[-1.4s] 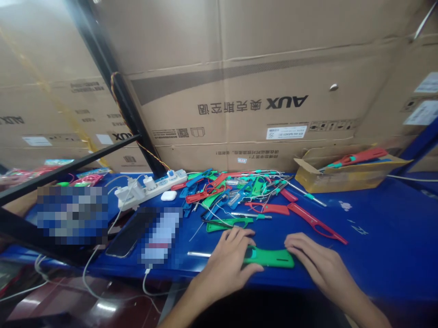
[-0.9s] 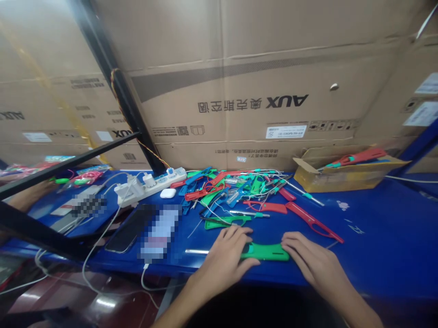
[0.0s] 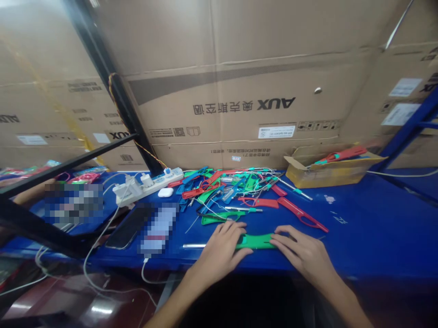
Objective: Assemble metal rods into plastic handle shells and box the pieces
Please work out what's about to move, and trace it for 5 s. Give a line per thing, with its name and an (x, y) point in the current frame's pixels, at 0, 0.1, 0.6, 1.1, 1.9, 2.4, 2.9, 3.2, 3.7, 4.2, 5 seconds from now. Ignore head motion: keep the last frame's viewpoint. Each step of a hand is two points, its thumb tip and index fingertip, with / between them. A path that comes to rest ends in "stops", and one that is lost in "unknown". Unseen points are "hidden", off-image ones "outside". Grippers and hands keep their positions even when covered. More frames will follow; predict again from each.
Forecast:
small clear-handled screwdriver: (317, 240) (318, 240) (305, 234) (303, 226) (306, 232) (305, 231) (292, 220) (290, 221) (287, 220) stops
right hand: (277, 240)/(272, 240) (277, 240)/(271, 240) (297, 237)/(293, 223) (293, 225)/(305, 213) (294, 230)/(306, 228) (292, 228)/(302, 225) (285, 225)/(291, 207) (285, 226)/(289, 207) (284, 226)/(283, 209) stops

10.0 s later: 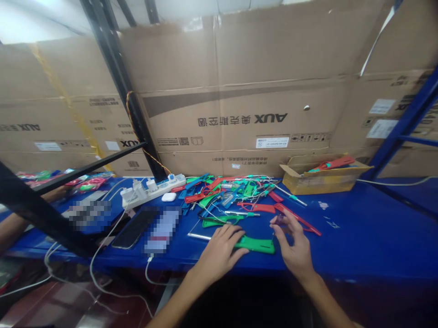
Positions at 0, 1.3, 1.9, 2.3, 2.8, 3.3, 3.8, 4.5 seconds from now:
small clear-handled screwdriver: (279, 221) (281, 223) (281, 224) (281, 226) (277, 230) (277, 226) stops
right hand: (275, 228)/(280, 211) (279, 229)/(283, 213) (280, 230)/(283, 214) (282, 230)/(280, 215) (274, 234)/(274, 220) (277, 231)/(275, 216) (275, 231)/(279, 217) (275, 232)/(280, 214)

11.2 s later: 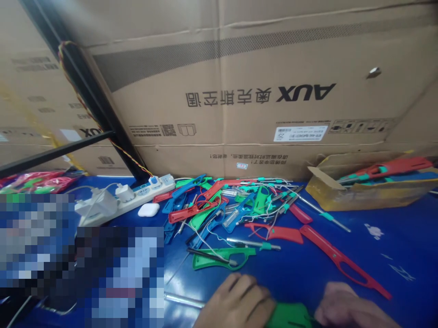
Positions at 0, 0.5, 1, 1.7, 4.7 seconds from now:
green lighter with metal rod: (264, 314) (265, 315) (263, 313) hidden (369, 170)
left hand: (275, 316)/(273, 300) (275, 314)/(275, 302) outside/(276, 301) unknown

